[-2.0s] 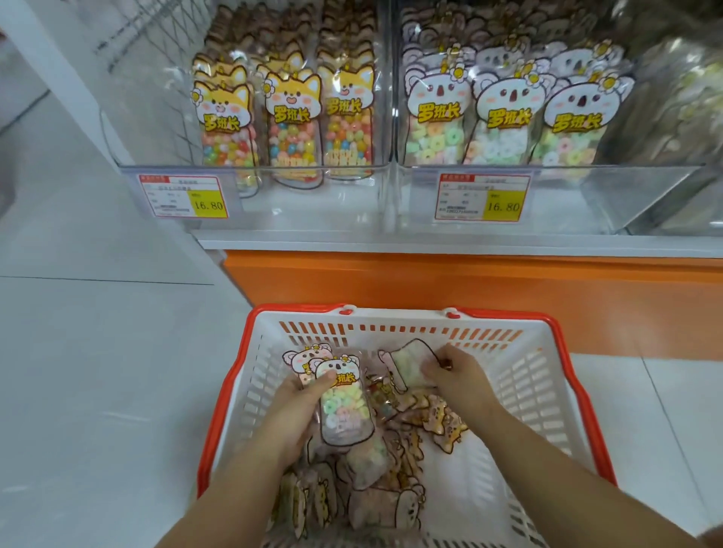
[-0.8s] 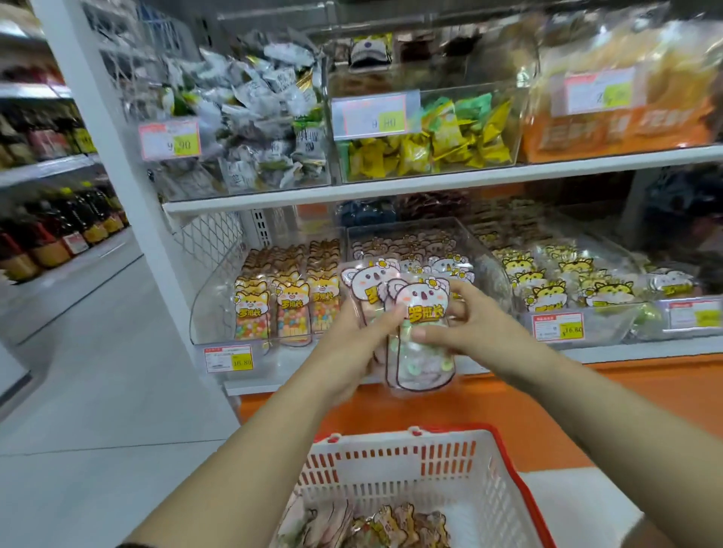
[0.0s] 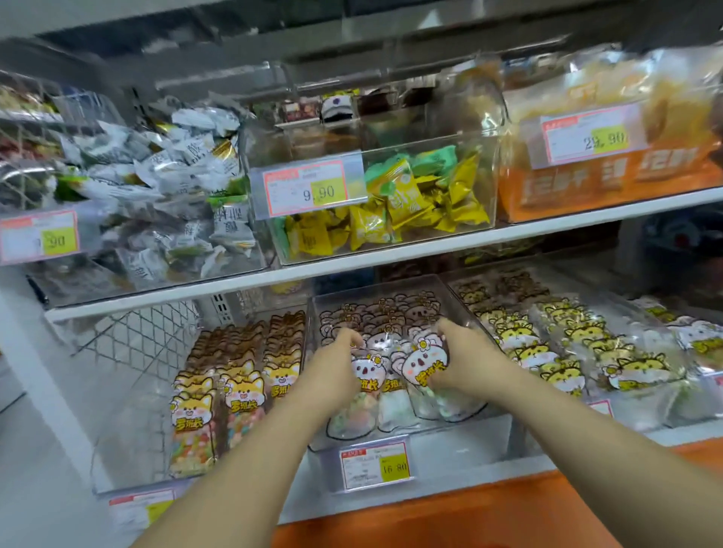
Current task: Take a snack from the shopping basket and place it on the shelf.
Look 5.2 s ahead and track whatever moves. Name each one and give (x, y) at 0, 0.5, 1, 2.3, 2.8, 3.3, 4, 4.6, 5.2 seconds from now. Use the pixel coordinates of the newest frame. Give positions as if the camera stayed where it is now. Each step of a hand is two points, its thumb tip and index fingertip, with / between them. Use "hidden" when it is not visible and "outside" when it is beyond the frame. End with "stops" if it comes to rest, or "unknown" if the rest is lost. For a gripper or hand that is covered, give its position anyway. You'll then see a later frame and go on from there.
koala candy pouch: (359, 395) (370, 407) hidden hidden (352, 402) stops
koala candy pouch: (435, 375) (438, 395) (413, 405) (404, 397) (398, 398) stops
koala candy pouch: hidden hidden hidden hidden hidden hidden hidden outside (434, 520)
left hand: (348, 380)/(364, 346) (368, 385)/(378, 354) (394, 408)/(375, 374) (393, 402)/(382, 361) (367, 483)/(373, 467) outside outside outside outside
right hand: (430, 382)/(437, 351) (449, 381)/(434, 344) (397, 398)/(403, 379) (438, 388)/(424, 395) (398, 454)/(384, 446) outside outside outside outside

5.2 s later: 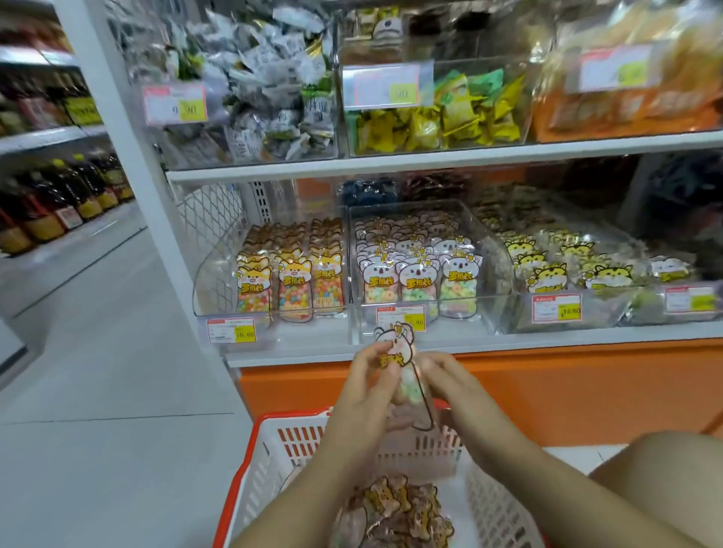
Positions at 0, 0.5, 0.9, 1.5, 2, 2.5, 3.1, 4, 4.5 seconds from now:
koala candy pouch: (404, 376) (419, 240) (396, 281) (388, 289) (389, 292) (383, 286) stops
koala candy pouch: (440, 352) (456, 254) (453, 287) (457, 289) (462, 283) stops
koala candy pouch: hidden hidden hidden hidden hidden hidden (326, 496) (329, 496) (332, 452)
koala candy pouch: hidden hidden hidden hidden hidden hidden (339, 500) (348, 487) (363, 445)
left hand: (398, 367)/(399, 345) (425, 243)/(401, 212) (396, 278)/(386, 259) (384, 305)/(380, 255) (389, 296)/(389, 253) (384, 317)/(387, 303) (310, 521)/(313, 490) (338, 497)/(339, 471) (341, 454)/(339, 435)
right hand: (415, 362)/(404, 367) (448, 239)/(448, 250) (470, 267)/(447, 251) (444, 273)/(448, 265) (428, 290)/(437, 308) (417, 336)/(410, 317) (376, 509)/(377, 503) (354, 491)/(349, 493) (379, 454)/(399, 448)

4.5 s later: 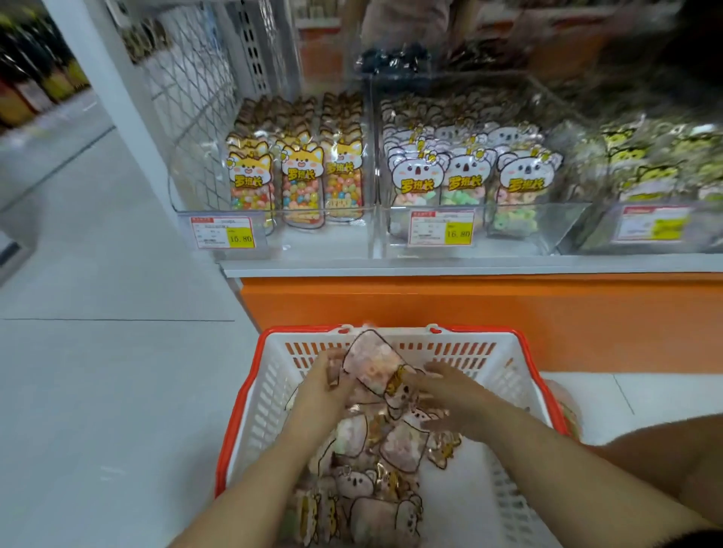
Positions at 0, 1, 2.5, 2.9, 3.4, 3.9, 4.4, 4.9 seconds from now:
koala candy pouch: (345, 373) (431, 277) (422, 202) (420, 196) (409, 190) (414, 179) (412, 198) (412, 198)
koala candy pouch: (378, 367) (486, 282) (481, 182) (460, 200) (457, 195) (466, 183) (466, 194) (466, 194)
left hand: (354, 376)/(352, 356) (422, 283)/(430, 261) (389, 171)/(428, 158) (394, 167)/(430, 147) (440, 200)/(416, 224) (447, 191)/(433, 207) (358, 410)/(369, 403) (341, 434)/(350, 399)
right hand: (396, 379)/(416, 371) (521, 247)/(506, 240) (485, 155)/(499, 153) (459, 177)/(460, 158) (465, 202)/(474, 231) (469, 197)/(465, 202) (426, 413)/(420, 406) (419, 452)/(429, 449)

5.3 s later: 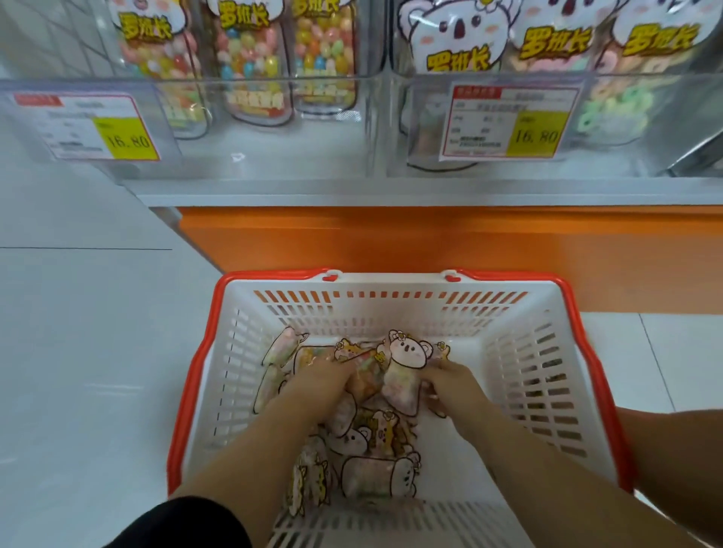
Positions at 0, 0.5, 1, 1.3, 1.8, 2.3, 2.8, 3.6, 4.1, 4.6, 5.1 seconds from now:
small stack of koala candy pouches: (404, 373) (414, 342) (505, 279) outside outside (623, 90) (629, 93) (656, 93) stops
yellow fox candy pouch: hidden hidden hidden hidden hidden hidden hidden (373, 372) (373, 372) (367, 370) (412, 372)
yellow fox candy pouch: hidden hidden hidden hidden hidden hidden hidden hidden (318, 361) (318, 361) (379, 357)
left hand: (332, 390)/(350, 386) (357, 385)/(363, 380) (447, 397)/(449, 417) (552, 174)/outside outside (600, 57)/outside (583, 83)/(586, 35) (429, 266)/(460, 249) (337, 416)/(341, 398) (341, 413)/(347, 408) (382, 366)/(383, 342)
right hand: (419, 384)/(422, 387) (437, 325)/(428, 331) (497, 294)/(477, 240) (665, 143)/(668, 89) outside (659, 83)/(701, 23) (703, 59)/(685, 48) (473, 290)/(451, 285) (403, 388)/(409, 380) (385, 361)/(401, 357) (425, 355)/(413, 342)

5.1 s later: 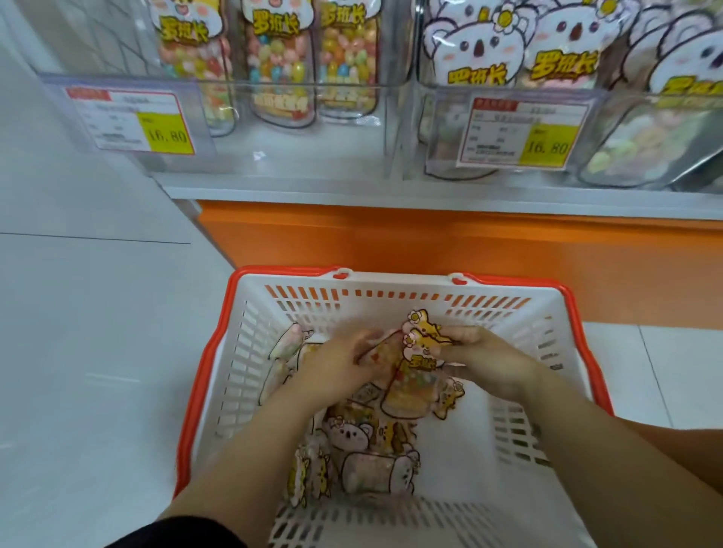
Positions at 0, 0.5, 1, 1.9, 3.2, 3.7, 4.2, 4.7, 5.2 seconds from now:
yellow fox candy pouch: (415, 371) (428, 361) (408, 367) (463, 368) outside (317, 72) (298, 57) (286, 39) (275, 30)
yellow fox candy pouch: (382, 356) (349, 356) (327, 371) (372, 334) (291, 74) (293, 56) (285, 42) (283, 43) (279, 48)
left hand: (386, 364)/(387, 341) (349, 362)/(352, 361) (334, 369)/(326, 361) (393, 355)/(381, 324) (344, 87)/(319, 30) (323, 129)/(301, 89) (317, 119)/(290, 114) (326, 127)/(298, 106) (318, 126)/(285, 114)
right hand: (428, 355)/(417, 342) (436, 341)/(426, 327) (418, 373)/(432, 374) (466, 302)/(473, 308) outside outside outside outside (300, 17)/(288, 5)

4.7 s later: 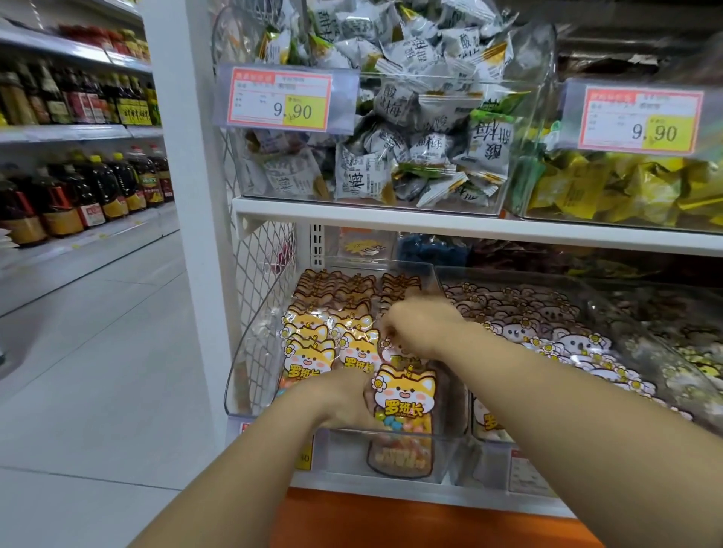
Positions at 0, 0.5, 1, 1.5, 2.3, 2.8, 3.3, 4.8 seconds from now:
yellow fox candy pouch: (401, 418) (401, 421) (398, 394) (412, 388) (382, 416) stops
yellow fox candy pouch: (359, 362) (356, 365) (359, 370) (362, 374) (353, 376) (351, 380) (352, 382) (361, 379)
left hand: (393, 431)/(374, 415) (387, 429)/(366, 422) (386, 403)/(359, 397) (367, 409)/(368, 412) (336, 409)/(339, 420) (330, 406)/(337, 407) (308, 395)/(311, 341) (289, 402)/(298, 346)
right hand: (400, 332)/(386, 335) (376, 355)/(370, 349) (395, 348)/(387, 352) (422, 412)/(406, 403) (355, 418)/(364, 399) (364, 387)/(353, 330) (356, 360)/(369, 342) (377, 346)/(380, 347)

